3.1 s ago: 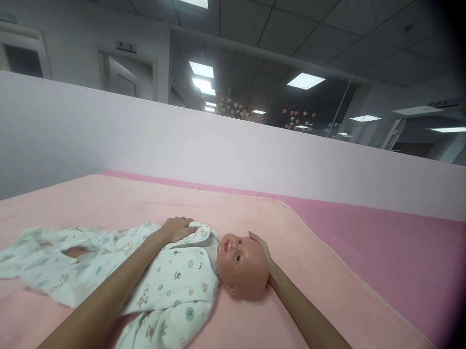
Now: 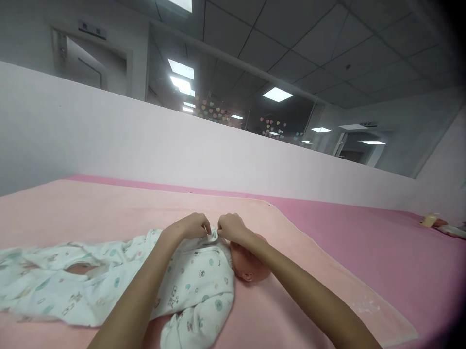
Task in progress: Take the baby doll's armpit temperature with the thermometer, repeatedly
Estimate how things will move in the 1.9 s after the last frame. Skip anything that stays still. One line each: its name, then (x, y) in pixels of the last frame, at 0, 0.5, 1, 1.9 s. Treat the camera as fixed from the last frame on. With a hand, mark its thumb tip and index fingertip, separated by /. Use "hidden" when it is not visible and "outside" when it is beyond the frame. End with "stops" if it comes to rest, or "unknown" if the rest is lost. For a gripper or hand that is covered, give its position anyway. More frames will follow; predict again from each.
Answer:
thermometer with blue tip: hidden (229, 226) (261, 205) (272, 225)
right hand: (219, 232)/(221, 232) (242, 215)/(241, 221) (284, 207)/(280, 210) (288, 228)/(284, 236)

